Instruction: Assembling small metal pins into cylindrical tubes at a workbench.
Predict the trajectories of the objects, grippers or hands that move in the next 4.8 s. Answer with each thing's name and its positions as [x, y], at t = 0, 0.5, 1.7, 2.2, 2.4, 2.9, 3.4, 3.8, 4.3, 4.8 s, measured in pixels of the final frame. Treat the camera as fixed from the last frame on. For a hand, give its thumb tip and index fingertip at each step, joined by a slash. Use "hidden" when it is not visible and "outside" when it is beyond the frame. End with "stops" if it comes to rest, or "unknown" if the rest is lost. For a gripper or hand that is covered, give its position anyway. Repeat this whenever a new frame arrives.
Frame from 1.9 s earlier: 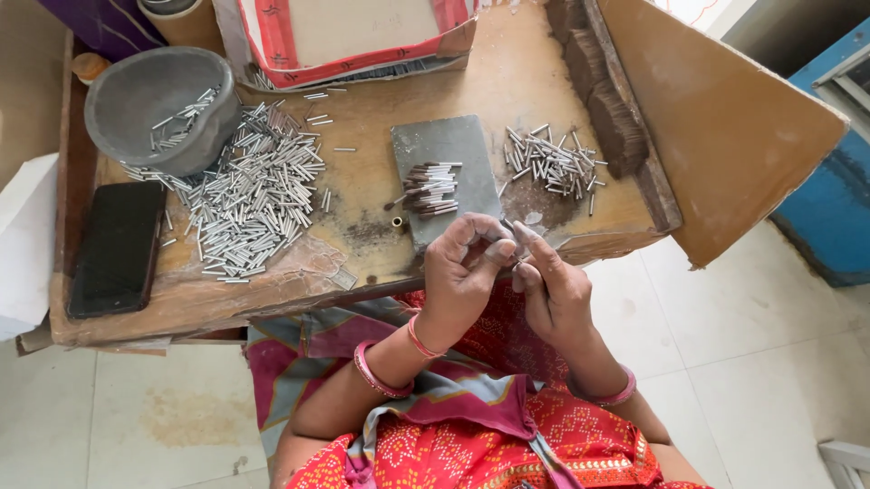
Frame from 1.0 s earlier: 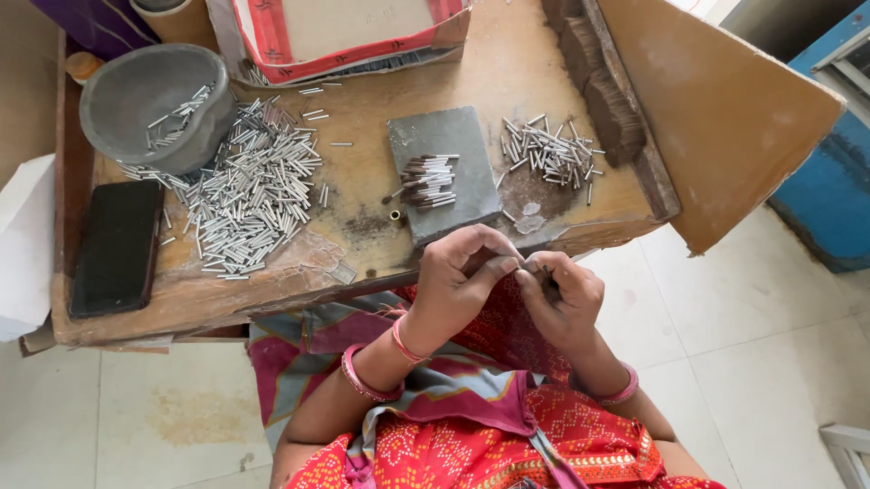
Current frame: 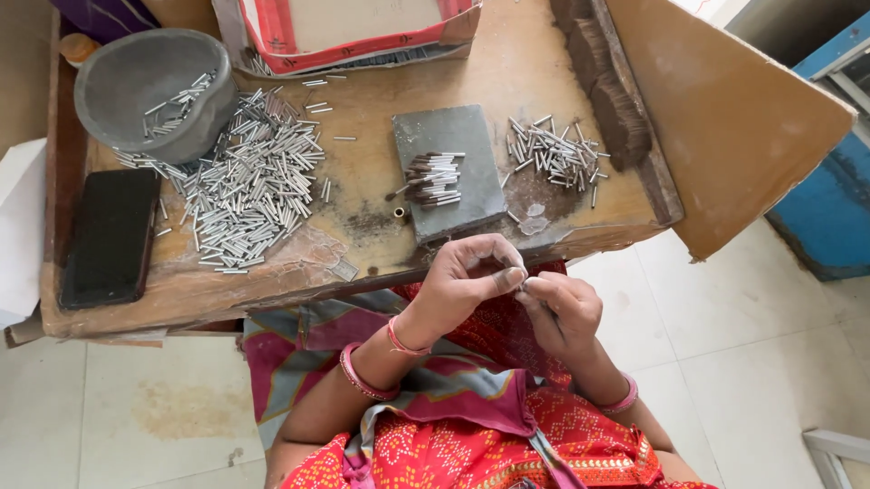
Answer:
small silver tube: [523, 284] [525, 285] [523, 279] [528, 279] [524, 279] [501, 253] [443, 197] [449, 206] stops
small silver tube: hidden hidden hidden hidden hidden hidden [523, 205] [516, 241] [546, 221] [528, 246]
tuft of dark brown bristles: hidden hidden [547, 301] [554, 302] [552, 302] [567, 272] [547, 226] [543, 265] [574, 247] [556, 265]
left hand: [519, 275]/[517, 275] [521, 274]/[519, 276] [522, 278]/[514, 271] [518, 283]/[509, 273] [517, 280]/[512, 271] [490, 257]/[489, 253] [444, 199]/[437, 176] [510, 243]/[508, 239] [463, 220]/[460, 214] [517, 250]/[510, 231]
right hand: [519, 291]/[529, 287] [516, 288]/[526, 285] [525, 290]/[526, 280] [523, 294]/[531, 278] [527, 286]/[528, 280] [545, 249]/[544, 250] [533, 210]/[540, 204] [523, 254]/[522, 237] [553, 223]/[552, 216] [531, 252]/[539, 243]

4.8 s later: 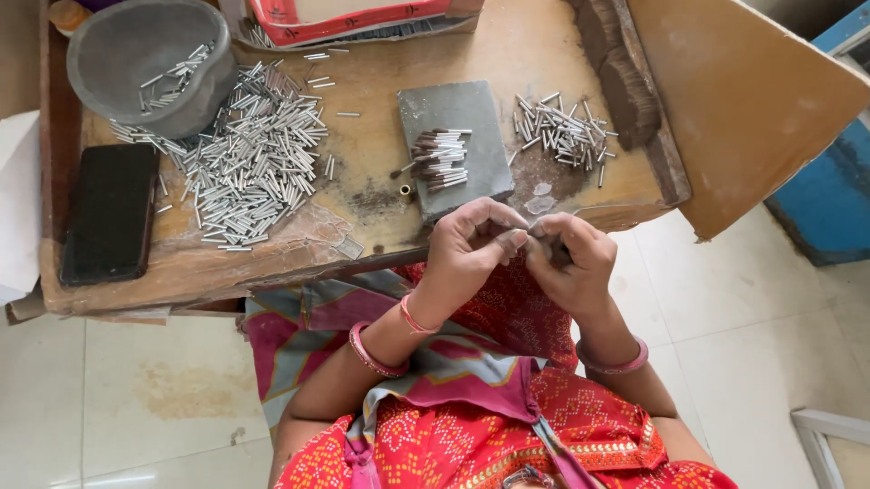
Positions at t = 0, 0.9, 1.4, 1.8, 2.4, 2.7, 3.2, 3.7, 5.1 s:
small silver tube: [530, 232] [549, 273] [500, 224] [513, 243] [516, 257] [518, 260] [481, 240] [512, 270] [512, 263]
left hand: [519, 236]/[512, 217] [544, 277]/[536, 269] [493, 225]/[490, 221] [501, 236]/[498, 233] [509, 262]/[503, 258] [509, 258]/[505, 252] [468, 223]/[464, 222] [510, 261]/[507, 259] [508, 260]/[509, 258]
right hand: [533, 238]/[541, 229] [596, 231]/[578, 196] [525, 246]/[518, 225] [525, 253]/[524, 221] [522, 269]/[514, 235] [527, 272]/[519, 239] [528, 270]/[514, 254] [511, 278]/[514, 272] [511, 292]/[520, 283]

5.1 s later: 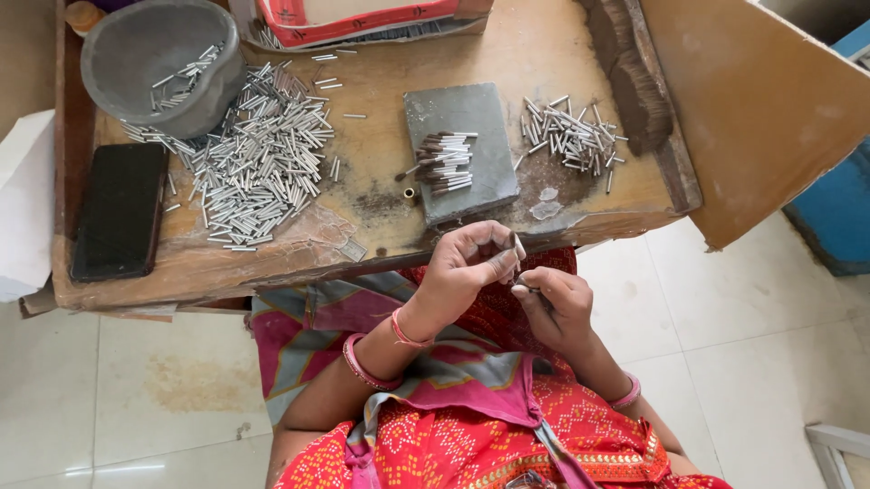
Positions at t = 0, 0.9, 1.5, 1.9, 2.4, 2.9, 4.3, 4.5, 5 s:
small silver tube: [518, 258] [534, 270] [532, 266] [529, 259] [458, 173] hidden hidden hidden hidden
small silver tube: hidden hidden hidden hidden [564, 166] [559, 170] [535, 221] [542, 234] [544, 239]
left hand: [514, 255]/[515, 253] [528, 270]/[522, 258] [529, 265]/[518, 260] [520, 263]/[516, 253] [451, 179]/[454, 166] [550, 174]/[549, 160] [516, 213]/[517, 207] [529, 234]/[533, 228] [535, 236]/[533, 225]
right hand: [516, 287]/[526, 278] [528, 272]/[529, 266] [532, 273]/[538, 266] [538, 255]/[541, 253] [570, 164]/[572, 153] [559, 180]/[564, 168] [547, 239]/[538, 219] [544, 241]/[552, 238] [547, 244]/[557, 240]

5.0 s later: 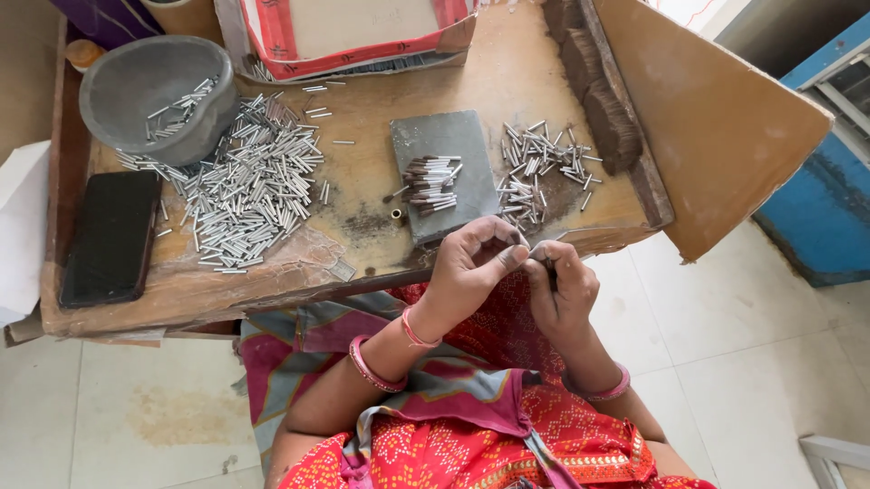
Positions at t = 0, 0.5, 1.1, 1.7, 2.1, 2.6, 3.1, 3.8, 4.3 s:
small silver tube: [529, 251] [533, 255] [524, 261] [446, 170] hidden hidden hidden hidden hidden
small silver tube: hidden hidden hidden [526, 220] [541, 192] [529, 182] [524, 217] [537, 260] [536, 270]
tuft of dark brown bristles: [552, 276] [556, 282] [550, 287] [566, 240] [576, 211] hidden hidden [559, 282] [558, 295]
left hand: [520, 248]/[518, 238] [526, 259]/[522, 247] [519, 256]/[513, 248] [443, 184]/[439, 166] [532, 192]/[520, 158] [516, 175]/[514, 170] [519, 220]/[517, 213] [525, 257]/[525, 248] [528, 273]/[527, 264]
right hand: [531, 256]/[540, 253] [534, 264]/[536, 259] [527, 269]/[532, 265] [534, 222]/[535, 216] [550, 191]/[555, 186] [553, 207]/[545, 185] [538, 234]/[534, 198] [536, 265]/[543, 265] [535, 272]/[539, 269]

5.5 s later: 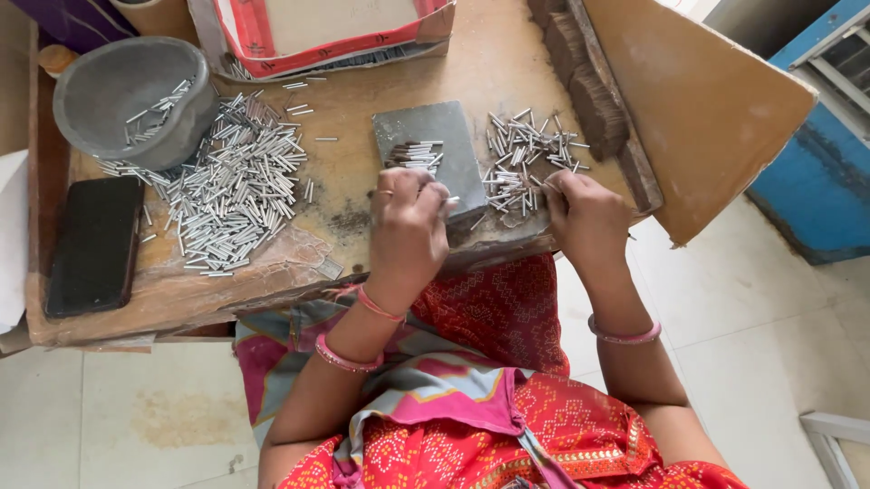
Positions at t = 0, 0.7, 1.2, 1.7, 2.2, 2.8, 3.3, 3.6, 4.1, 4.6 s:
small silver tube: [541, 183] [545, 234] [501, 226] [496, 252] [501, 270] [510, 279] [513, 287] [506, 284] [503, 299] [506, 291]
tuft of dark brown bristles: hidden hidden hidden hidden [535, 290] [536, 300] [539, 308] stops
left hand: [452, 203]/[447, 194] [543, 240]/[539, 242] [493, 222]/[487, 220] [482, 248]/[479, 243] [491, 263]/[495, 258] [498, 270]/[497, 266] [503, 283]/[501, 276] [495, 273]/[494, 272] [492, 289]/[487, 290] [499, 292]/[487, 286]
right hand: [549, 184]/[552, 181] [557, 211]/[564, 200] [511, 239]/[506, 221] [504, 267]/[501, 227] [509, 274]/[516, 268] [510, 283]/[516, 280] [515, 288]/[522, 286] [510, 300]/[516, 294] [503, 307]/[513, 304] [509, 298]/[515, 292]

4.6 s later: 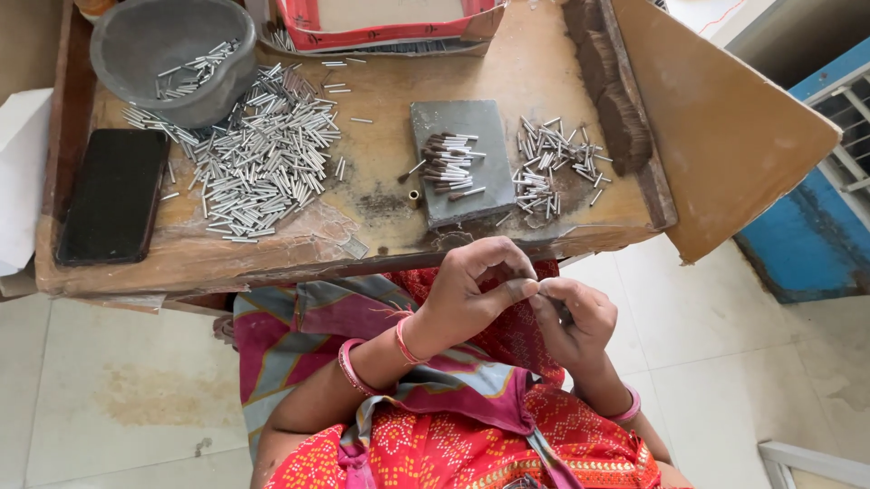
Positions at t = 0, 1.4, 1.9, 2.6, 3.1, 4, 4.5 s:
small silver tube: hidden [561, 203] [563, 206] [554, 230] [568, 238] [536, 252] [542, 259]
tuft of dark brown bristles: [563, 312] [604, 221] [591, 227] [583, 252] [596, 250] [547, 251] [564, 285]
left hand: [533, 286]/[523, 278] [555, 203]/[556, 178] [543, 216]/[566, 194] [543, 230]/[545, 224] [555, 249]/[556, 247] [530, 252]/[526, 245] [533, 258]/[539, 253]
right hand: [536, 294]/[543, 288] [578, 202]/[579, 191] [569, 214]/[568, 202] [558, 228]/[562, 229] [645, 248]/[623, 217] [540, 262]/[547, 225] [539, 266]/[550, 259]

